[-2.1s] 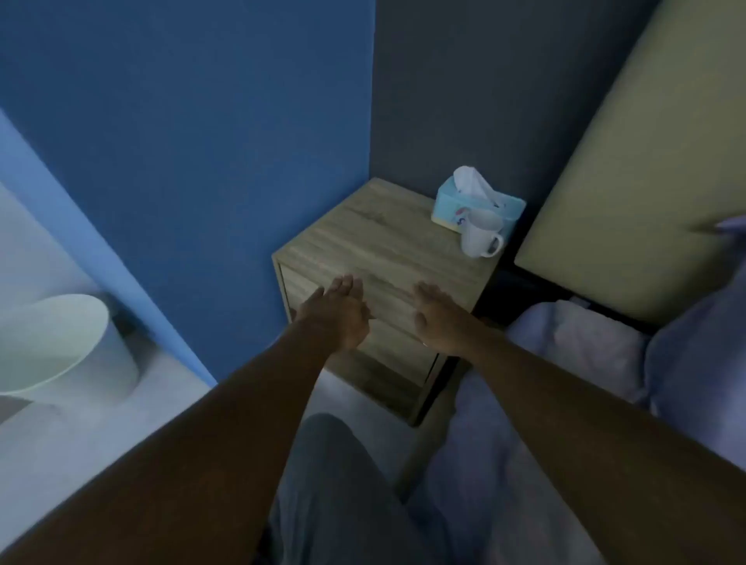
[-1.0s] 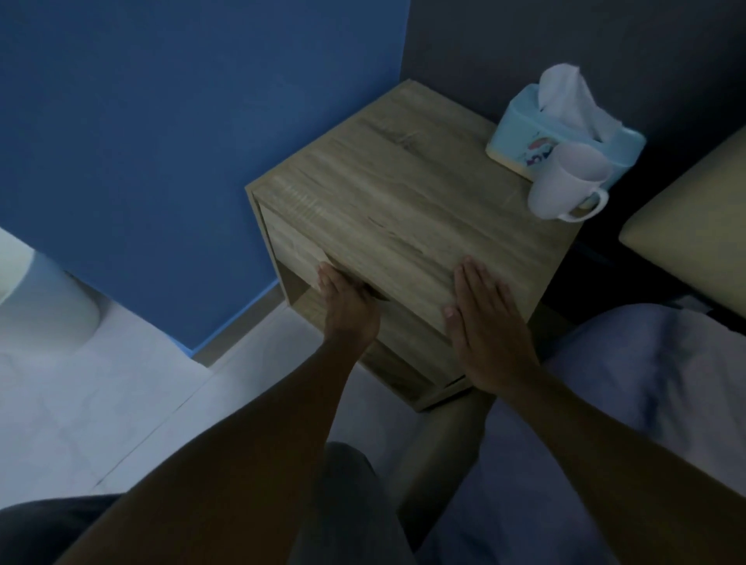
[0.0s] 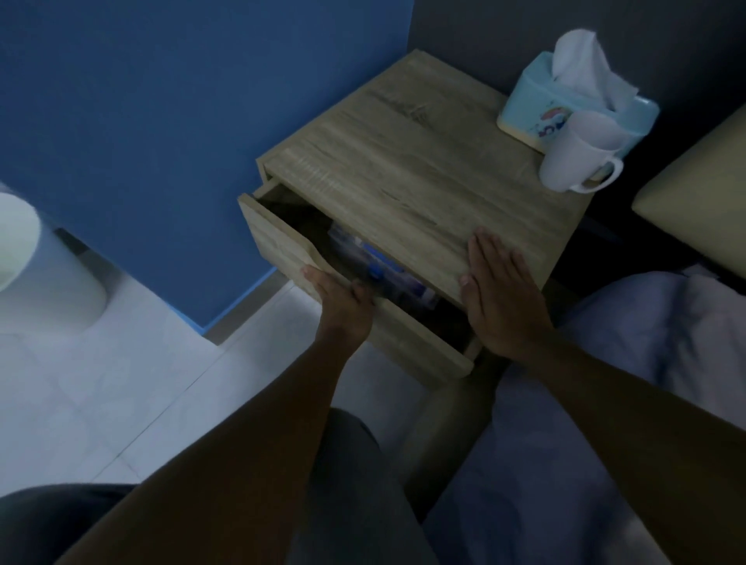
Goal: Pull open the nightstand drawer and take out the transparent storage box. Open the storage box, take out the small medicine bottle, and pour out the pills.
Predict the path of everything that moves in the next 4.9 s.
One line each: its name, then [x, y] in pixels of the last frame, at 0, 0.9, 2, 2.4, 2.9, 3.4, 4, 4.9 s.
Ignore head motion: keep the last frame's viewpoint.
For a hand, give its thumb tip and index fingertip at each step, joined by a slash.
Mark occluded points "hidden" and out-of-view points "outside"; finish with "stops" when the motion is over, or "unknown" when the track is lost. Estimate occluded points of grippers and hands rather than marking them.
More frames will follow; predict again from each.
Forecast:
wooden nightstand drawer: [347, 298] [295, 347] [316, 343] stops
transparent storage box with blue handle: [382, 268] [382, 268] [360, 296] [348, 297] [320, 216] [349, 141] [355, 136] [345, 128]
left hand: [361, 287]/[311, 264] [306, 341]/[250, 312] [319, 256]/[313, 262] [308, 252]/[299, 259] [255, 126]/[234, 129] [282, 67]/[278, 74] [289, 66]/[258, 61] [319, 144]/[321, 151]
right hand: [469, 275]/[476, 240] [469, 277]/[478, 244] [388, 315]/[435, 294] [385, 326]/[414, 308] [383, 230]/[406, 222] [413, 129]/[442, 122] [403, 127]/[442, 95] [397, 144]/[413, 123]

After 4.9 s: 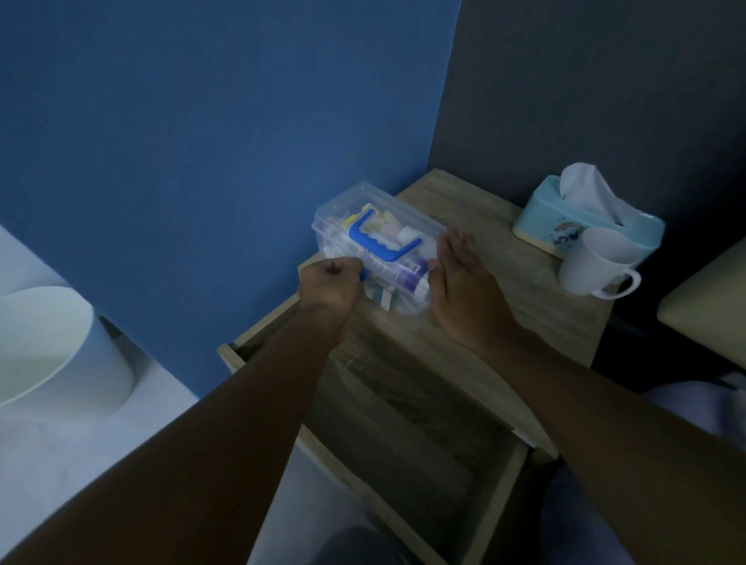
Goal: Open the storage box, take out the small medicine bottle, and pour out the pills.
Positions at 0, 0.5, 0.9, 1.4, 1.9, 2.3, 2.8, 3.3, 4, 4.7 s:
small clear pill container: hidden hidden hidden hidden hidden hidden hidden hidden [479, 269] [488, 313]
small round pink cap: hidden hidden hidden [388, 227] [388, 227] [388, 227] [387, 226] [396, 215] [487, 258] [504, 300]
left hand: [358, 260]/[361, 267] [345, 282]/[338, 258] [349, 290]/[331, 238] [346, 293]/[347, 232] [352, 288]/[353, 236] [356, 286]/[351, 237] [354, 285]/[341, 218] [353, 282]/[343, 220] [466, 255]/[488, 267] [480, 294]/[504, 313]
right hand: [431, 266]/[442, 243] [415, 275]/[442, 232] [433, 248]/[448, 221] [503, 182]/[494, 160] [488, 216]/[517, 171] [480, 225]/[479, 202] [388, 228]/[395, 231] [397, 223]/[390, 211] [489, 264]/[484, 238] [496, 302]/[501, 278]

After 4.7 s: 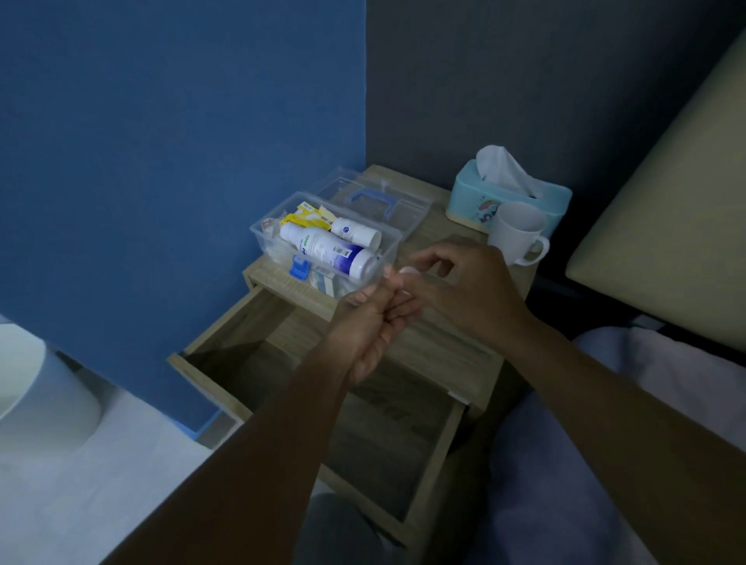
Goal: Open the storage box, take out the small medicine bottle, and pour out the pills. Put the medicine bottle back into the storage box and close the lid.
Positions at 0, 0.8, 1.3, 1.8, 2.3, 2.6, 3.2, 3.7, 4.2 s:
small clear pill container: [400, 288] [393, 297] [402, 312] [427, 320] [434, 328] stops
small round pink cap: [408, 274] [410, 272] [458, 318] [467, 343] stops
white mug: [516, 233] [516, 233] [516, 233] [516, 233] [516, 233] [516, 233] [516, 233] [514, 233] [464, 250]
left hand: [393, 272]/[419, 286] [379, 286]/[401, 293] [409, 313]/[407, 303] [436, 326]/[430, 306] [443, 337]/[433, 311] [417, 310]/[416, 284] [413, 322]/[408, 292] stops
right hand: [400, 276]/[406, 255] [413, 277]/[399, 248] [451, 324]/[459, 311] [461, 353]/[466, 335] [463, 358]/[467, 334] [493, 323]/[494, 309] [530, 245]/[533, 246] [528, 243]/[528, 244] [496, 260]/[493, 267]

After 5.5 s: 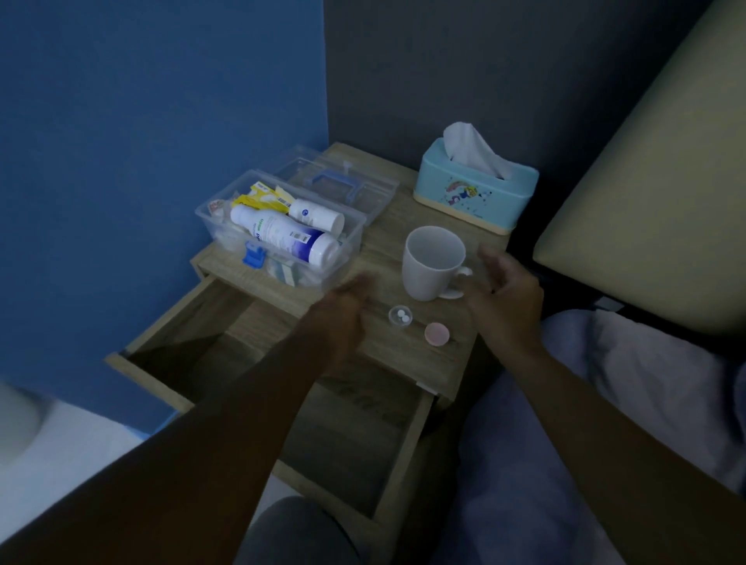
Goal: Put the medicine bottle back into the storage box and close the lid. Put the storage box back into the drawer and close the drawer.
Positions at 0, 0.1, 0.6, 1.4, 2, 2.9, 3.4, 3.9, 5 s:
transparent storage box with blue handle: [282, 228] [282, 228] [280, 228] [271, 228] [266, 224] [271, 224] [273, 224] [274, 223] [283, 229]
left hand: [365, 308]/[374, 274] [352, 277]/[368, 256] [242, 239]/[236, 204] [246, 260]/[226, 214] [256, 291]/[252, 271] [241, 237]/[239, 230] [241, 248]/[243, 235] [239, 251]/[243, 244] [227, 191]/[209, 182]
right hand: [468, 273]/[481, 247] [472, 260]/[479, 222] [345, 204]/[365, 185] [316, 186]/[346, 136] [308, 270]/[306, 220] [312, 250]/[303, 230] [312, 252]/[301, 232] [312, 253]/[300, 232] [333, 228]/[337, 222]

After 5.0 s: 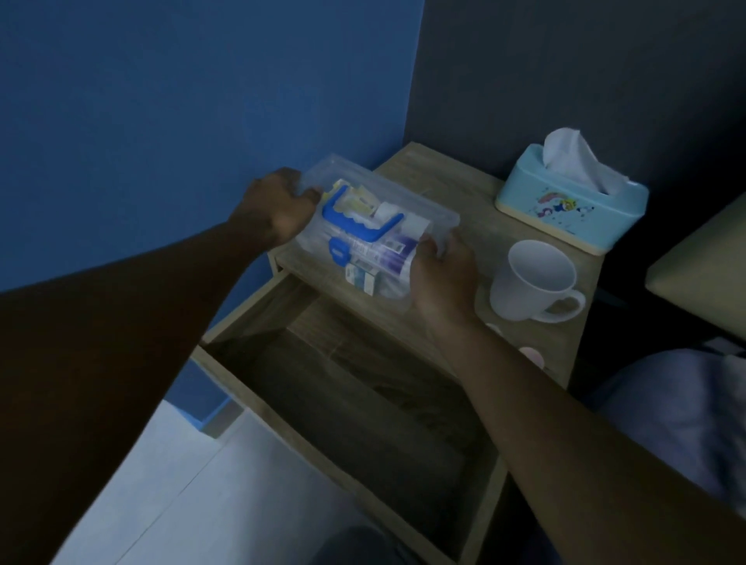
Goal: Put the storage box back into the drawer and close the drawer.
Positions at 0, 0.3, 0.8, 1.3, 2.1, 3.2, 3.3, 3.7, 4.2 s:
wooden nightstand drawer: [326, 445] [326, 445] [326, 445] [326, 445] [326, 445] [326, 445] [326, 445] [320, 448] [352, 404]
transparent storage box with blue handle: [373, 230] [364, 249] [346, 384] [358, 396] [366, 396] stops
left hand: [320, 185]/[298, 174] [297, 208]/[275, 194] [287, 312]/[260, 292] [317, 360]/[299, 357] [329, 385]/[320, 323] [316, 463]/[329, 437] [309, 461]/[315, 438] [322, 438]/[280, 405] [359, 391]/[312, 361]
right hand: [431, 234]/[431, 227] [437, 250]/[438, 242] [421, 412]/[420, 400] [404, 431]/[432, 394] [406, 433]/[420, 380] [490, 440]/[493, 389] [509, 444]/[515, 394] stops

